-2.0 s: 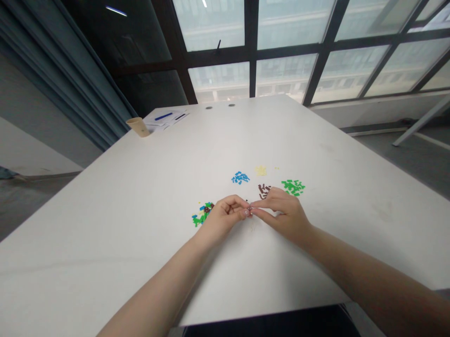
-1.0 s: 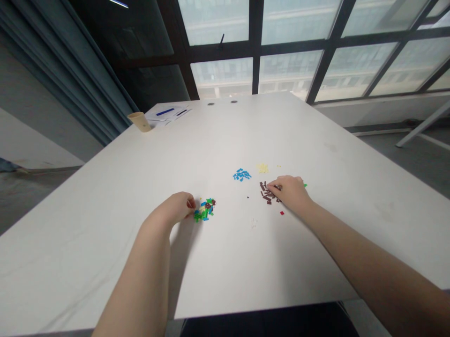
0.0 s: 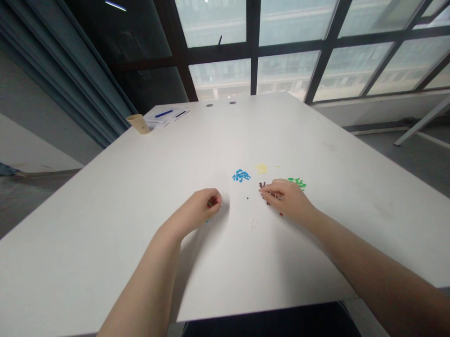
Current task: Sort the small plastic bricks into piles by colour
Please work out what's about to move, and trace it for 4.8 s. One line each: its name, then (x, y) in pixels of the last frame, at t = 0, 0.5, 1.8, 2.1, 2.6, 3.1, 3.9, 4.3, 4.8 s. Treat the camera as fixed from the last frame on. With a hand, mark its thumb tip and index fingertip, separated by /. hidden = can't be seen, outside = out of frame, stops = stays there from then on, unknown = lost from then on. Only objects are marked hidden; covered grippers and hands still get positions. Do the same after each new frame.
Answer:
pale yellow brick: hidden (249, 208) (271, 169) (265, 168) hidden hidden hidden hidden hidden
long blue brick: hidden hidden hidden hidden (207, 205) (214, 196) (250, 211) (254, 204) (255, 200)
left hand: (219, 206)/(220, 208) (248, 210)/(249, 211) (196, 206)/(201, 205) (198, 206)/(204, 205) (201, 207)/(205, 207) (214, 202)/(215, 202) (248, 207)/(243, 206) (203, 196)/(205, 193) (197, 203)/(204, 200)
right hand: (264, 193)/(261, 197) (255, 208)/(250, 209) (272, 169)/(271, 170) (267, 166)/(267, 169) (271, 170)/(269, 174) (261, 192)/(257, 195) (253, 213)/(249, 211) (258, 211)/(256, 206) (259, 205)/(256, 201)

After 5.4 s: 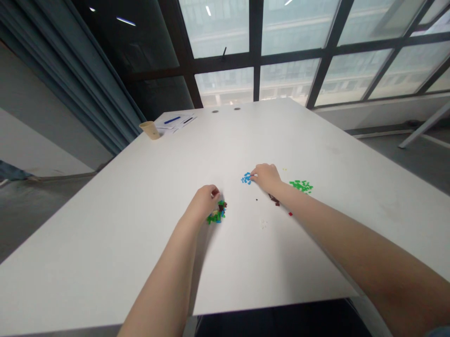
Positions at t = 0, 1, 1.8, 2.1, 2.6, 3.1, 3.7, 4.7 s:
tiny orange brick: hidden (256, 199) (260, 200) (260, 200) (284, 166) stops
left hand: (218, 195)/(219, 197) (258, 201)/(257, 201) (256, 202)/(255, 199) (258, 203)/(256, 202) (231, 186)/(227, 183) (225, 183)/(221, 182) (223, 202)/(226, 201) (259, 202)/(261, 203)
right hand: (250, 177)/(251, 177) (260, 201)/(256, 198) (262, 203)/(258, 202) (262, 202)/(259, 201) (283, 168)/(283, 166) (285, 168)/(284, 168) (276, 186)/(272, 187) (266, 206)/(262, 200)

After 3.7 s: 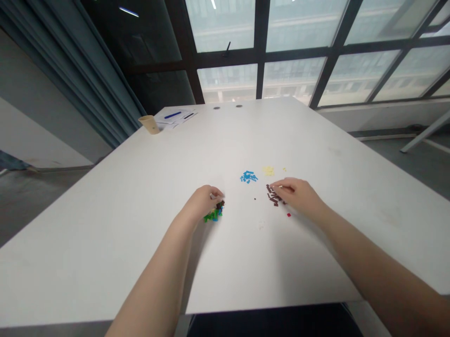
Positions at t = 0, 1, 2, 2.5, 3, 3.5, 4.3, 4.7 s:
brown brick: hidden (259, 201) (278, 188) (275, 190) hidden hidden hidden hidden
left hand: (221, 201)/(224, 200) (258, 202)/(260, 203) (216, 202)/(222, 203) (217, 202)/(220, 204) (221, 197)/(225, 198) (256, 207)/(258, 206) (254, 211)/(263, 208) (255, 208)/(264, 203)
right hand: (276, 186)/(272, 187) (265, 207)/(261, 201) (281, 188)/(279, 189) (279, 190)/(275, 191) (281, 184)/(276, 185) (264, 206)/(259, 202) (264, 209)/(259, 206) (263, 209)/(261, 208)

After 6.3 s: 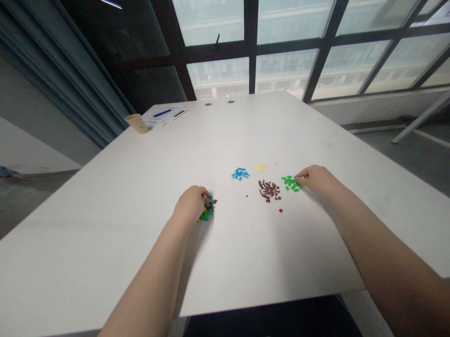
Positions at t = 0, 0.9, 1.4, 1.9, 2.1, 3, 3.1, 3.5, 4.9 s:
long green brick: hidden (245, 208) (255, 202) (271, 194) (290, 163) hidden hidden hidden hidden
brown brick: hidden hidden hidden hidden hidden hidden hidden (249, 199) (261, 195)
left hand: (204, 197)/(208, 197) (245, 208)/(248, 214) (244, 206)/(245, 212) (210, 201)/(211, 203) (208, 201)/(211, 203) (211, 196)/(215, 196) (218, 195)/(221, 195) (246, 204)/(246, 201) (222, 190)/(224, 185)
right hand: (298, 179)/(296, 183) (253, 209)/(247, 204) (260, 204)/(256, 205) (276, 193)/(273, 192) (292, 168)/(291, 167) (295, 176)/(293, 173) (290, 174)/(287, 172) (252, 202)/(248, 205) (264, 195)/(264, 201)

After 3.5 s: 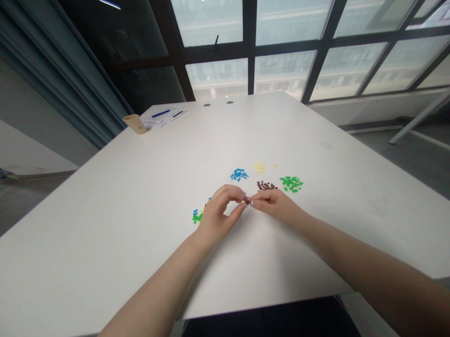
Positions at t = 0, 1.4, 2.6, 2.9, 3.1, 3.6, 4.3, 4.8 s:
brown brick: (247, 200) (260, 196) (272, 185) hidden hidden hidden hidden hidden
small blue brick: hidden hidden hidden hidden hidden (248, 203) (254, 203) (256, 194)
left hand: (245, 205)/(244, 202) (221, 191)/(222, 186) (206, 201)/(208, 202) (209, 197)/(210, 198) (220, 195)/(219, 197) (244, 206)/(242, 205) (241, 203)/(239, 202) (203, 200)/(203, 200)
right hand: (251, 203)/(246, 207) (263, 196)/(262, 202) (273, 184)/(276, 193) (271, 185)/(274, 195) (265, 191)/(266, 200) (253, 204)/(249, 204) (259, 205)/(255, 205) (260, 197)/(257, 198)

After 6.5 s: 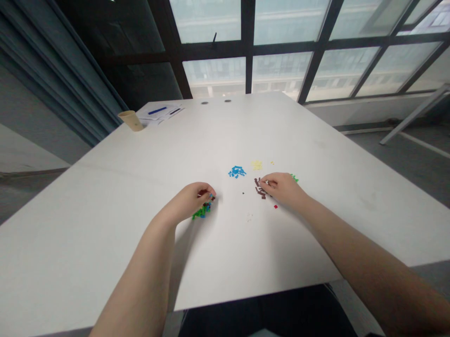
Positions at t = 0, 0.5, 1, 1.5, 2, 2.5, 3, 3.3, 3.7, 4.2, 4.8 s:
long blue brick: (212, 198) (237, 195) (244, 195) (255, 189) (258, 183) (240, 168) hidden hidden hidden hidden hidden
small green brick: hidden hidden hidden hidden hidden hidden hidden hidden (243, 198) (246, 200) (264, 194)
left hand: (210, 197)/(214, 199) (240, 195)/(238, 195) (245, 196)/(242, 197) (214, 193)/(215, 191) (207, 204)/(211, 205) (209, 201)/(211, 206) (209, 199)/(211, 203) (226, 193)/(226, 192) (246, 198)/(240, 196) (249, 201)/(241, 197) (250, 201)/(244, 197)
right hand: (262, 184)/(261, 190) (249, 199)/(247, 198) (249, 197)/(245, 196) (261, 191)/(258, 192) (262, 184)/(259, 187) (241, 169)/(241, 169) (244, 168)/(245, 168) (254, 189)/(252, 191) (249, 199)/(246, 195) (249, 201)/(245, 199) (262, 198)/(261, 195)

